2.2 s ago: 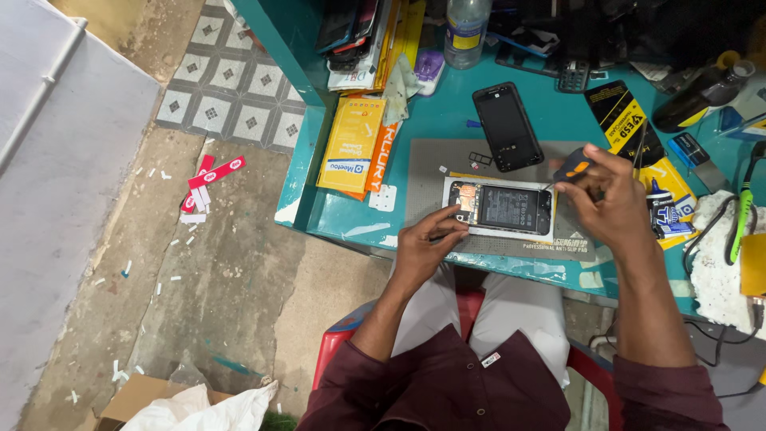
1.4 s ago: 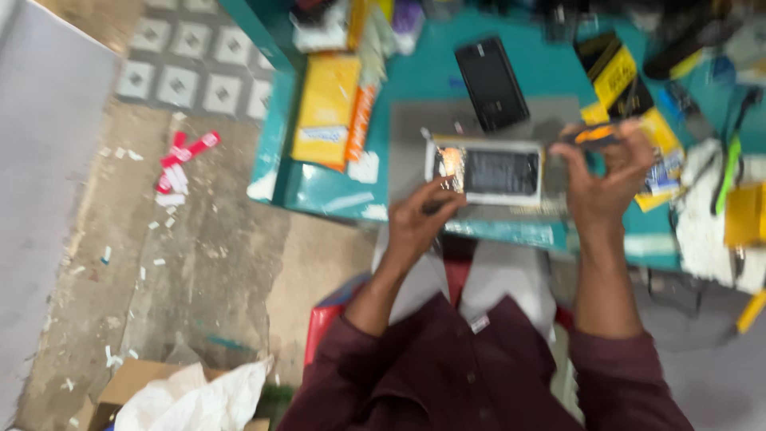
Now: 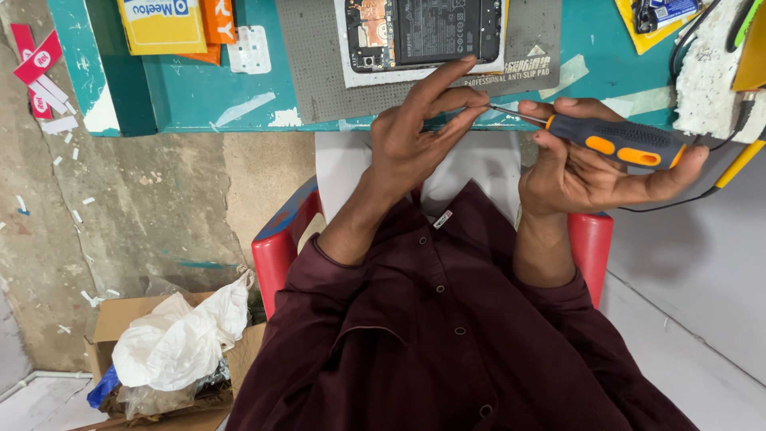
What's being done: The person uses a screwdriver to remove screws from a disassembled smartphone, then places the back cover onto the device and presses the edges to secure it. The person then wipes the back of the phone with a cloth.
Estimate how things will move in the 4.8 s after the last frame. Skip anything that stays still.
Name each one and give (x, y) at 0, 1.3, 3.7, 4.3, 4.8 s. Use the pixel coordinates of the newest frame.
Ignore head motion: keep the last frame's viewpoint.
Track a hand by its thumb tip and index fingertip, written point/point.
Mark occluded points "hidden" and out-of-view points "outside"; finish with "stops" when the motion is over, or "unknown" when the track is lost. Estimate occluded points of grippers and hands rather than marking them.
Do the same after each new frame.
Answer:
black and orange screwdriver: (598, 138) (572, 63) (554, 60) (551, 56) (567, 37)
left hand: (484, 111)/(464, 58) (461, 68)/(490, 5) unknown
right hand: (555, 115)/(697, 161) (543, 68)/(650, 49) (509, 71)/(603, 25) (520, 71)/(590, 22) (512, 70)/(606, 14)

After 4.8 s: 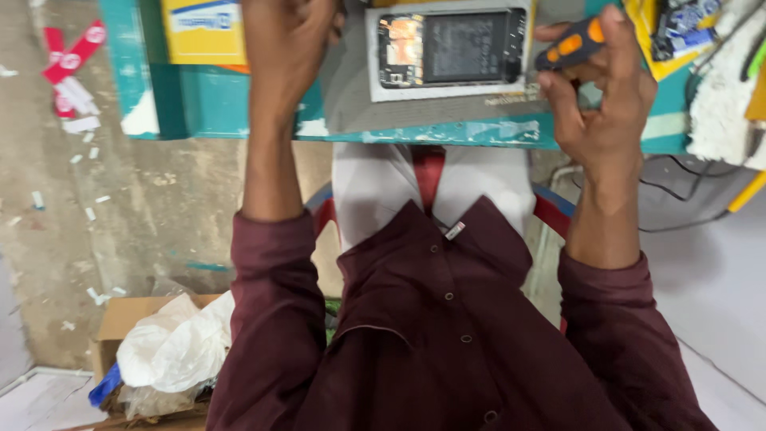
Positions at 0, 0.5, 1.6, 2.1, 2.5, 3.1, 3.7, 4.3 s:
black and orange screwdriver: (569, 48) (555, 64) (555, 51) (558, 53) (559, 46) (555, 54) (551, 44) (558, 46)
left hand: outside/(332, 4) (406, 162)/(404, 155) (417, 172)/(427, 173) (412, 164)/(423, 171) (412, 164)/(423, 170) (408, 162)/(419, 172) (420, 168)/(427, 168) (422, 167)/(432, 167)
right hand: (517, 78)/(603, 26) (526, 76)/(591, 39) (527, 73)/(600, 21) (524, 66)/(610, 25) (524, 63)/(605, 21) (516, 71)/(591, 22) stops

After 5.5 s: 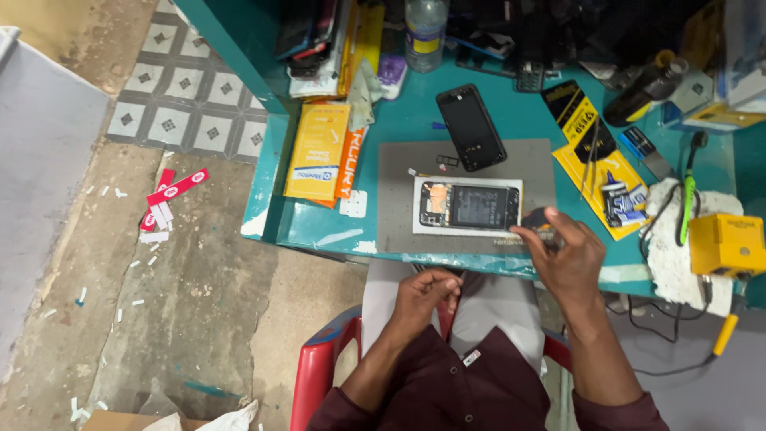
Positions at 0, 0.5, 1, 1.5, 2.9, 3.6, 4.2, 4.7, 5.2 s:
black and orange screwdriver: (536, 220) (568, 271) (568, 287) (575, 286) (544, 204) (542, 199) (534, 201) (532, 203) (539, 205)
left hand: (452, 282)/(460, 282) (481, 264)/(492, 265) (484, 271)/(496, 273) (490, 276)/(502, 278) (468, 219)/(503, 212) (463, 217)/(503, 203) (403, 206)/(415, 184) stops
right hand: (516, 226)/(555, 209) (539, 264)/(635, 276) (538, 279)/(630, 297) (554, 281)/(638, 287) (528, 208)/(577, 193) (525, 204)/(572, 187) (511, 207)/(550, 188) (512, 212)/(551, 183) (517, 217)/(564, 185)

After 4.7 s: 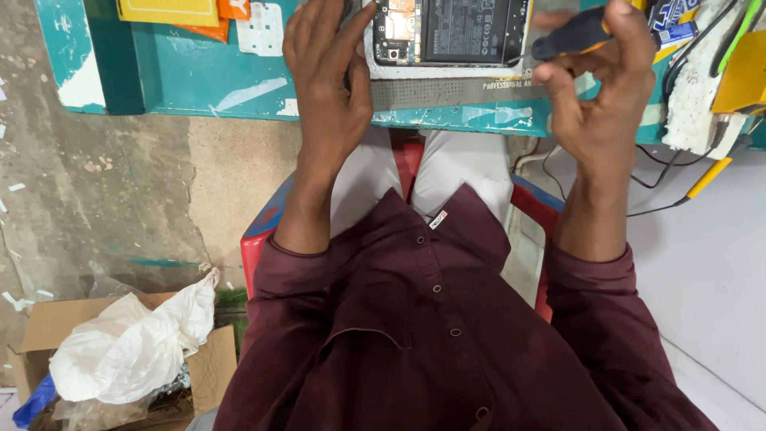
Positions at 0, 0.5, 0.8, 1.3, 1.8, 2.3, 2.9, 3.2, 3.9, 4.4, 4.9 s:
black and orange screwdriver: (569, 37) (571, 37) (574, 31) (565, 42) (571, 33) (565, 42) (571, 35) (564, 37) (554, 46) (564, 35) (558, 33)
left hand: (353, 50)/(368, 7) (350, 54)/(361, 5) (357, 55)/(357, 6) (357, 54)/(357, 7) (356, 49)/(360, 3) (359, 48)/(363, 0) (364, 68)/outside (385, 74)/outside (392, 71)/outside (393, 67)/outside (395, 61)/outside
right hand: (525, 52)/outside (527, 56)/(636, 0) (527, 53)/(638, 9) (523, 66)/(621, 18) (533, 55)/(627, 10) (519, 63)/(615, 14) (539, 54)/(622, 10) (531, 60)/(612, 8) (510, 71)/(596, 19) (520, 69)/(612, 18) (516, 63)/(602, 16)

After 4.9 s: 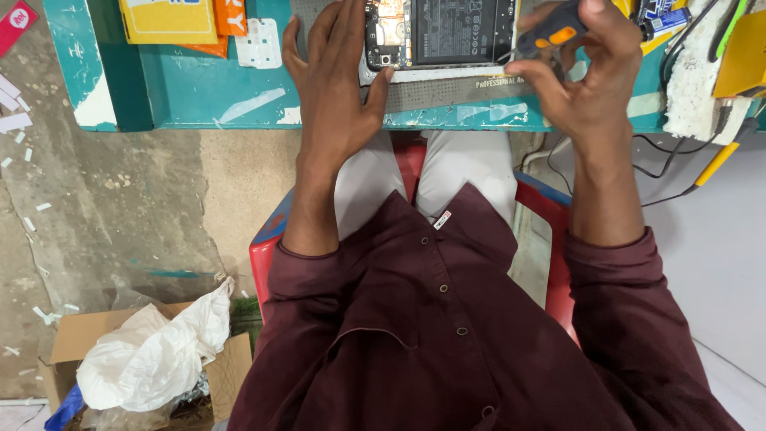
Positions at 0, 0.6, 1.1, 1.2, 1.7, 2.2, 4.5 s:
right hand: (509, 64)/(587, 13) (512, 57)/(575, 6) (512, 58)/(575, 7) (506, 69)/(575, 11) (502, 66)/(580, 10) (521, 44)/(575, 17) outside

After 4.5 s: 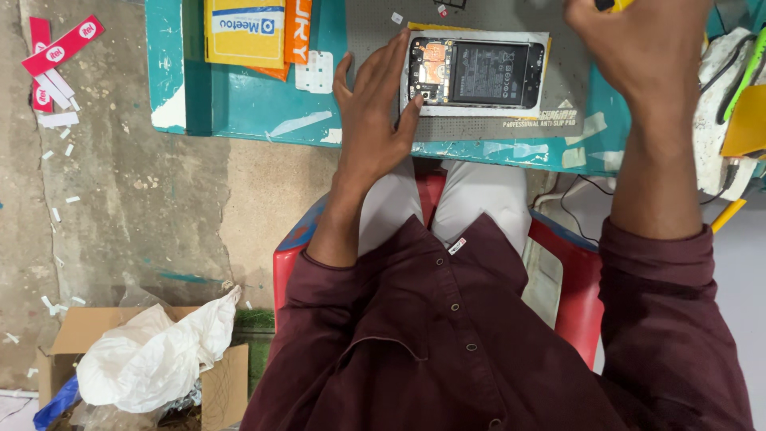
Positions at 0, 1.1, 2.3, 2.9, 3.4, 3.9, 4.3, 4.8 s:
black phone back cover: (452, 2) (608, 55) (445, 254) (471, 182) (479, 163) (483, 156) (475, 148) (451, 146)
green and black toothbrush: (747, 67) (747, 67) (747, 67) (676, 98) (623, 121) (533, 146) (506, 179) (498, 192)
left hand: (419, 102)/(401, 37) (479, 86)/(470, 22) (421, 216)/(487, 255) (437, 160)/(509, 149) (441, 149)/(507, 132) (448, 154)/(496, 153) (440, 144)/(501, 126) (406, 142)/(474, 109)
right hand: (598, 13)/outside (622, 89)/(679, 50) (523, 251)/(496, 164) unknown

